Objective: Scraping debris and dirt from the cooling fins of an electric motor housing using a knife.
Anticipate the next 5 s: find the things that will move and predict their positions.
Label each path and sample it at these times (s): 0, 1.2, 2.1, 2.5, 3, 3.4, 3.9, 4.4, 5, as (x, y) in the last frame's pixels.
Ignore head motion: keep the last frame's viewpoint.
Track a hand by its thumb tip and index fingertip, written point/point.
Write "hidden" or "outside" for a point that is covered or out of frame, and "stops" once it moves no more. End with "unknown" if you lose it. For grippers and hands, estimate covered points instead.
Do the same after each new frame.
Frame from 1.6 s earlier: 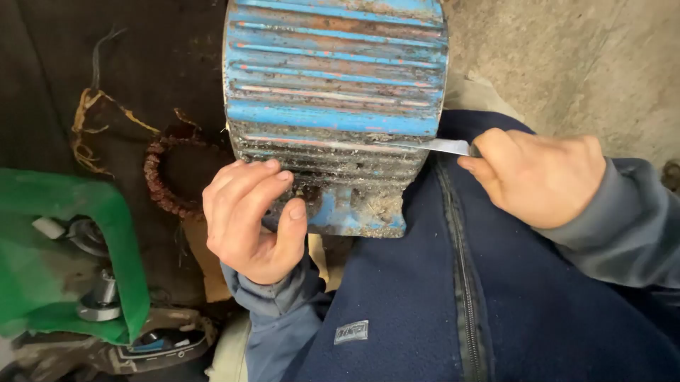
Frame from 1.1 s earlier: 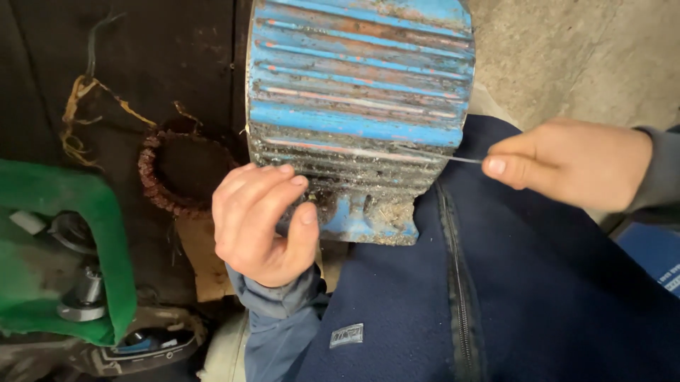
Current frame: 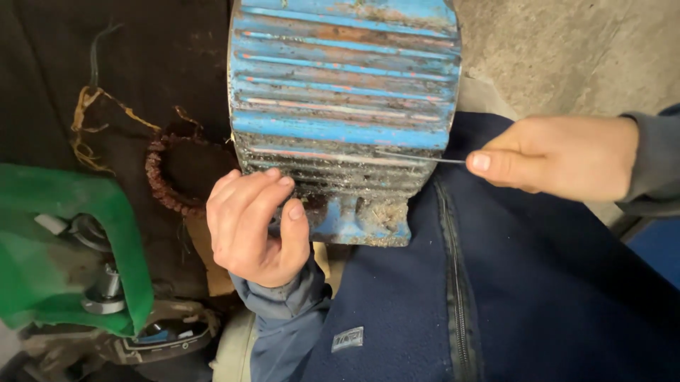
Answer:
knife with steel blade and black handle: (463, 162) (471, 167) (459, 161) (458, 151) (466, 136) (495, 161) (482, 171) (482, 164) (476, 153)
left hand: (296, 194)/(285, 179) (287, 199)/(276, 185) (289, 202)/(281, 189) (289, 206)/(279, 194) (288, 203)/(280, 193) (288, 205)/(279, 194) (287, 196)/(279, 185) (291, 197)/(284, 185) (300, 193)/(292, 182)
right hand: (484, 165)/(524, 172) (474, 181)/(507, 184) (463, 177)/(469, 173) (462, 170)/(470, 171) (466, 157)/(465, 160) (504, 177)/(497, 174) (495, 181)/(496, 191) (490, 170)/(510, 196) (475, 170)/(518, 170)

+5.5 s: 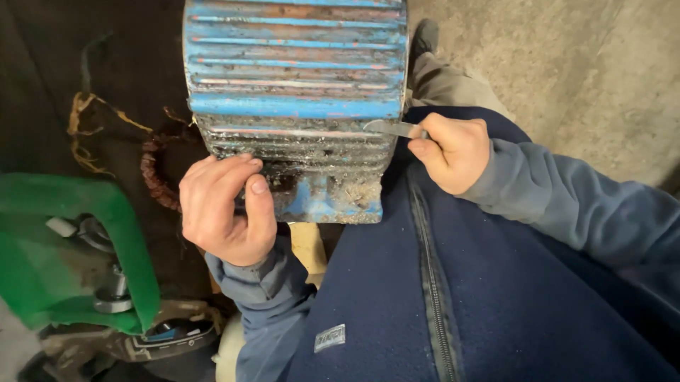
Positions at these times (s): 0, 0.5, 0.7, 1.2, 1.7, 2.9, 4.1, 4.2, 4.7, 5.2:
knife with steel blade and black handle: (413, 132) (469, 126) (451, 131) (441, 114) (442, 113) (429, 122) (426, 117) (423, 119) (417, 121) (409, 125)
right hand: (410, 144)/(420, 140) (485, 129)/(477, 115) (448, 144)/(460, 122) (447, 122)/(454, 116) (445, 121)/(450, 116) (436, 125)/(429, 114) (435, 125)/(428, 112) (429, 125)/(421, 110) (428, 121)/(417, 104) (417, 128)/(410, 113)

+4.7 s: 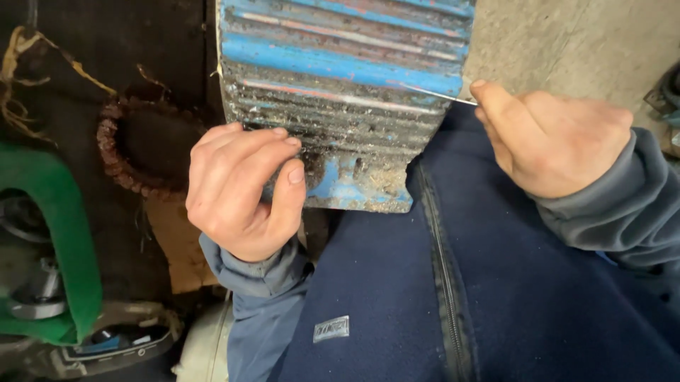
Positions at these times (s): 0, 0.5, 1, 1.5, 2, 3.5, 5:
knife with steel blade and black handle: (476, 104) (466, 108) (466, 106) (460, 104) (459, 103) (500, 118) (471, 96)
left hand: (298, 153)/(290, 141) (303, 152)/(293, 141) (302, 159)/(291, 145) (309, 161)/(297, 149) (310, 158)/(299, 145) (303, 150)/(294, 139) (326, 151)/(320, 144)
right hand: (486, 106)/(484, 84) (473, 112)/(473, 93) (475, 117)/(470, 92) (467, 110)/(469, 93) (470, 110)/(469, 113) (558, 172)/(512, 126) (531, 128)/(470, 96)

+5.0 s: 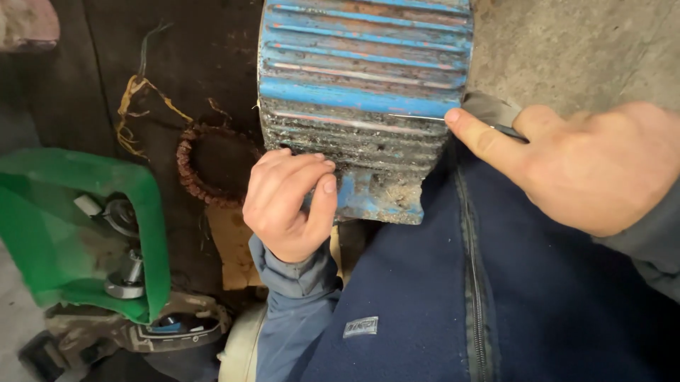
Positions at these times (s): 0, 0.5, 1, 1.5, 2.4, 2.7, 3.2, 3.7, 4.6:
knife with steel blade and black handle: (467, 122) (438, 118) (415, 115) (394, 114) (350, 105) (343, 103) (333, 103) (333, 107) (421, 124)
left hand: (331, 169)/(325, 164) (337, 169)/(333, 162) (342, 171)/(337, 161) (346, 167)/(342, 161) (352, 166)/(346, 159) (352, 164)/(346, 158) (350, 165)/(345, 157) (341, 165)/(333, 158) (340, 170)/(331, 163)
right hand: (526, 150)/(466, 122) (504, 139)/(432, 117) (477, 140)/(400, 114) (443, 144)/(370, 111) (395, 128)/(321, 96) (388, 125)/(319, 95) (384, 114)/(308, 92) (382, 104)/(308, 104) (483, 140)/(416, 121)

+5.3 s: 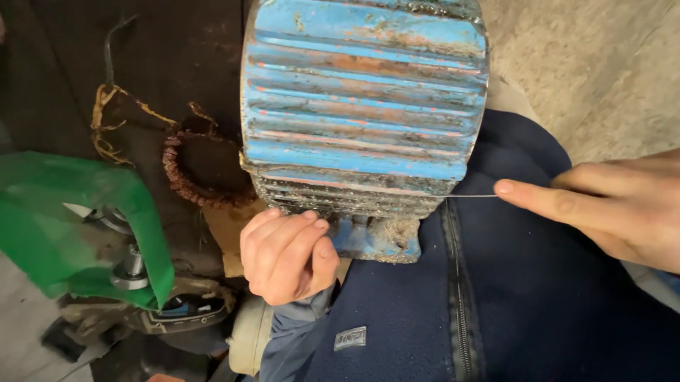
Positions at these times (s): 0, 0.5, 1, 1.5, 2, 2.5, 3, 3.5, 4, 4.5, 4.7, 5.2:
knife with steel blade and black handle: (510, 196) (518, 197) (501, 202) (488, 204) (479, 199) (472, 200) (451, 197) (453, 205) (480, 190) (420, 184) (446, 189) (489, 200)
left hand: (326, 231)/(321, 221) (330, 230)/(324, 220) (335, 232)/(328, 221) (345, 222)/(338, 211) (347, 215)/(342, 216) (350, 216)/(342, 220) (353, 215)/(344, 222) (348, 214)/(341, 226) (355, 219)/(345, 231) (359, 220)/(348, 227) (355, 221)/(344, 229) (361, 229)/(350, 232)
right hand: (565, 217)/(507, 192) (577, 228)/(515, 199) (555, 224)/(490, 203) (548, 232)/(480, 206) (533, 224)/(466, 197) (526, 219)/(454, 191) (511, 224)/(438, 190) (497, 223)/(428, 190) (519, 232)/(482, 193) (454, 221)/(423, 180) (487, 226)/(450, 180) (539, 256)/(500, 243)

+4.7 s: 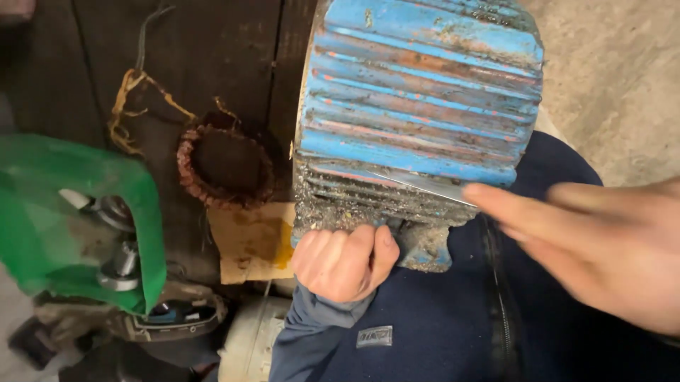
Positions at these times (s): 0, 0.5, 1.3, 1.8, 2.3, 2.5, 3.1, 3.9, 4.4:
knife with steel blade and black handle: (473, 198) (511, 213) (518, 218) (502, 211) (514, 216) (491, 208) (536, 215) (432, 183) (454, 177)
left hand: (384, 223)/(372, 230) (390, 230)/(379, 233) (384, 233)/(374, 235) (388, 236)/(378, 239) (386, 226)/(378, 230) (389, 226)/(378, 231) (392, 234)/(378, 237) stops
right hand: (513, 237)/(479, 189) (561, 272)/(523, 256) (568, 259)/(548, 225) (549, 264)/(521, 262) (529, 246)/(500, 201) (521, 242)/(495, 200) (519, 230)/(497, 191) (474, 220)/(441, 174) (502, 199)/(461, 167)

